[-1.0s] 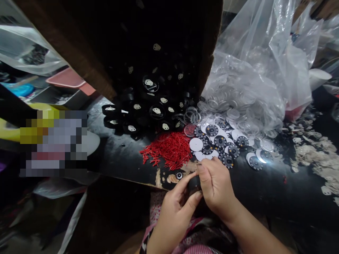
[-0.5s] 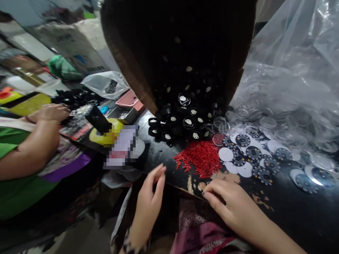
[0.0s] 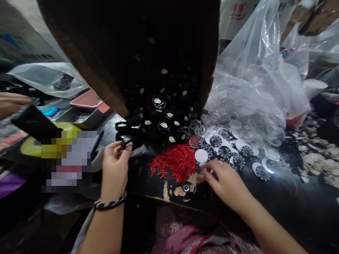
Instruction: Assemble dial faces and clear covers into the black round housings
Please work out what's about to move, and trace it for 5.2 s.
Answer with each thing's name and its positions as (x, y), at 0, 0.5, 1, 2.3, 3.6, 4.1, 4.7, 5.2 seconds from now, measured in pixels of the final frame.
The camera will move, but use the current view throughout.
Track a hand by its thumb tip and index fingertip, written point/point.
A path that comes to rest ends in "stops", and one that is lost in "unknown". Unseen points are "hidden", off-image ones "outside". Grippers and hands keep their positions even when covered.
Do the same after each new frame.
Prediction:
black round housing: (127, 144) (171, 181) (189, 177) (173, 194) (178, 187) (189, 181) (190, 187) (193, 183)
black printed dial face: hidden (216, 155) (201, 176) (174, 194) (178, 187) (190, 181) hidden hidden
left hand: (133, 144)/(126, 142) (161, 176)/(170, 170) (180, 172)/(186, 163) (176, 194)/(174, 184) (176, 186)/(178, 177) (192, 184)/(191, 173) (192, 190)/(191, 178) (191, 187)/(191, 176)
right hand: (201, 172)/(198, 170) (216, 152)/(212, 154) (205, 177)/(202, 173) (196, 172)/(196, 172) (195, 182)/(196, 183) (198, 184)/(197, 189) (199, 190)/(203, 200) (199, 184)/(197, 187)

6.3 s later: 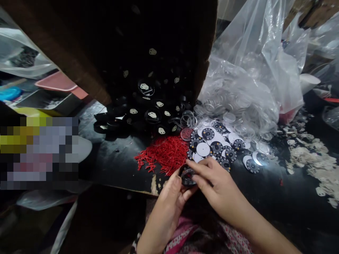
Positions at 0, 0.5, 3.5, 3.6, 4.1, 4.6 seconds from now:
black round housing: (187, 175) (191, 188) hidden hidden hidden hidden
black round housing: hidden hidden (176, 189) (173, 188) (176, 185) (179, 174)
left hand: (181, 173)/(188, 166) (197, 192)/(196, 173) (168, 191)/(175, 179) (164, 186)/(172, 176) (168, 181)/(174, 174) (170, 172)/(177, 163)
right hand: (199, 173)/(187, 161) (196, 167)/(198, 184) (182, 187)/(180, 187) (190, 181)/(185, 183) (206, 150)/(204, 143) (192, 173)/(189, 168)

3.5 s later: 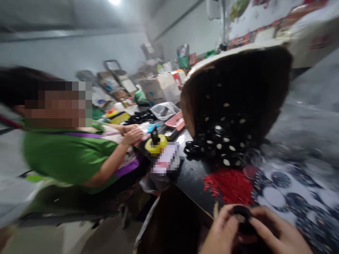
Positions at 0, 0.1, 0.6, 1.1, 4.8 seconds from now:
black round housing: (242, 219) (238, 217) (240, 217) (243, 207) (239, 209)
black printed dial face: hidden hidden hidden (256, 217) (240, 209)
left hand: (235, 216)/(240, 209) (231, 210)/(236, 205) (233, 208)/(238, 205) (235, 200)/(240, 195) (238, 211)/(234, 194)
right hand: (249, 220)/(245, 220) (258, 219)/(251, 219) (276, 195)/(273, 185) (259, 212)/(255, 205) unknown

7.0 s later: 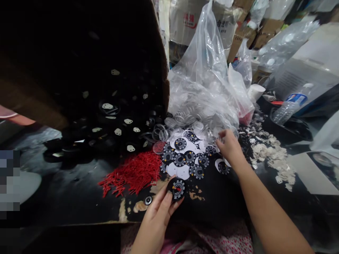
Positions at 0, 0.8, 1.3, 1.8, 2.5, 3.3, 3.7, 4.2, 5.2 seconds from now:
black round housing: (176, 188) (175, 197) (150, 219) hidden hidden hidden hidden hidden hidden
clear round cover: (219, 138) (177, 198) hidden hidden hidden hidden hidden hidden hidden
black round housing: hidden hidden hidden (115, 155) (156, 203) (146, 200) (159, 195) (165, 206) (120, 216)
black printed dial face: hidden hidden hidden hidden (171, 191) (169, 190) (161, 197) (166, 206) (121, 215)
left hand: (168, 191)/(171, 180) (178, 198)/(175, 178) (148, 232)/(152, 208) (127, 160)/(119, 148) (156, 206)/(156, 190) (133, 199)/(146, 185) (151, 198)/(157, 183) (165, 208)/(168, 189) (119, 217)/(121, 202)
right hand: (219, 138)/(220, 133) (177, 176)/(177, 186) (154, 192)/(158, 208) (151, 205)/(151, 215) (167, 181)/(169, 177) (171, 191)/(167, 173) (170, 189)/(158, 188) (168, 197)/(169, 192) (149, 190)/(150, 191)

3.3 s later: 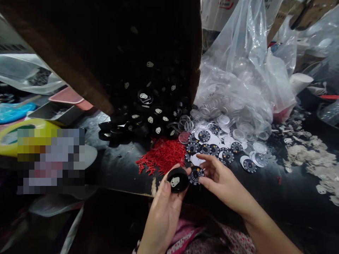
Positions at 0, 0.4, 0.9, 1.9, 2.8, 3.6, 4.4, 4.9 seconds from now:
black round housing: (177, 180) (187, 178) (193, 188) (154, 189) hidden (179, 183) (190, 177) (196, 177)
black printed dial face: (197, 176) (191, 180) (194, 189) (155, 189) hidden hidden hidden (197, 178)
small red needle: hidden hidden hidden hidden (179, 178) hidden hidden (197, 178)
left hand: (167, 177)/(176, 167) (181, 179)/(185, 168) (193, 190)/(194, 174) (154, 189)/(154, 179) unknown
right hand: (199, 176)/(195, 160) (199, 174)/(189, 171) (196, 181)/(196, 177) (177, 173)/(177, 173) (181, 179)/(180, 184) (186, 186)/(184, 196) (198, 179)/(196, 183) (242, 134)/(240, 132)

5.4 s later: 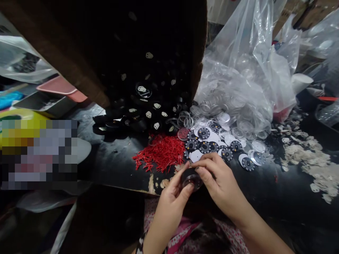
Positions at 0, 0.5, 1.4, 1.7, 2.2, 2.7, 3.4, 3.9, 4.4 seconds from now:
black round housing: (191, 179) (161, 215) hidden hidden hidden hidden hidden hidden hidden
black round housing: hidden hidden (147, 128) (155, 164) (178, 170) (192, 174) (166, 188) (160, 178) (176, 172)
black printed dial face: hidden hidden hidden (210, 154) (193, 173) (194, 176) (167, 188) (161, 178) (178, 172)
small red needle: hidden hidden hidden hidden hidden hidden hidden (175, 172) (181, 176)
left hand: (193, 182)/(191, 165) (162, 216)/(164, 198) (154, 128)/(151, 122) (154, 160)/(157, 152) (170, 165)/(180, 157) (187, 175)/(188, 164) (168, 190)/(168, 178) (159, 179)/(162, 170) (177, 176)/(177, 166)
right hand: (196, 170)/(190, 171) (187, 175)/(187, 182) (208, 166)/(207, 153) (209, 158)/(208, 146) (197, 177)/(194, 172) (200, 170)/(195, 167) (190, 180)/(185, 179) (177, 175)/(179, 175) (185, 176)/(182, 181)

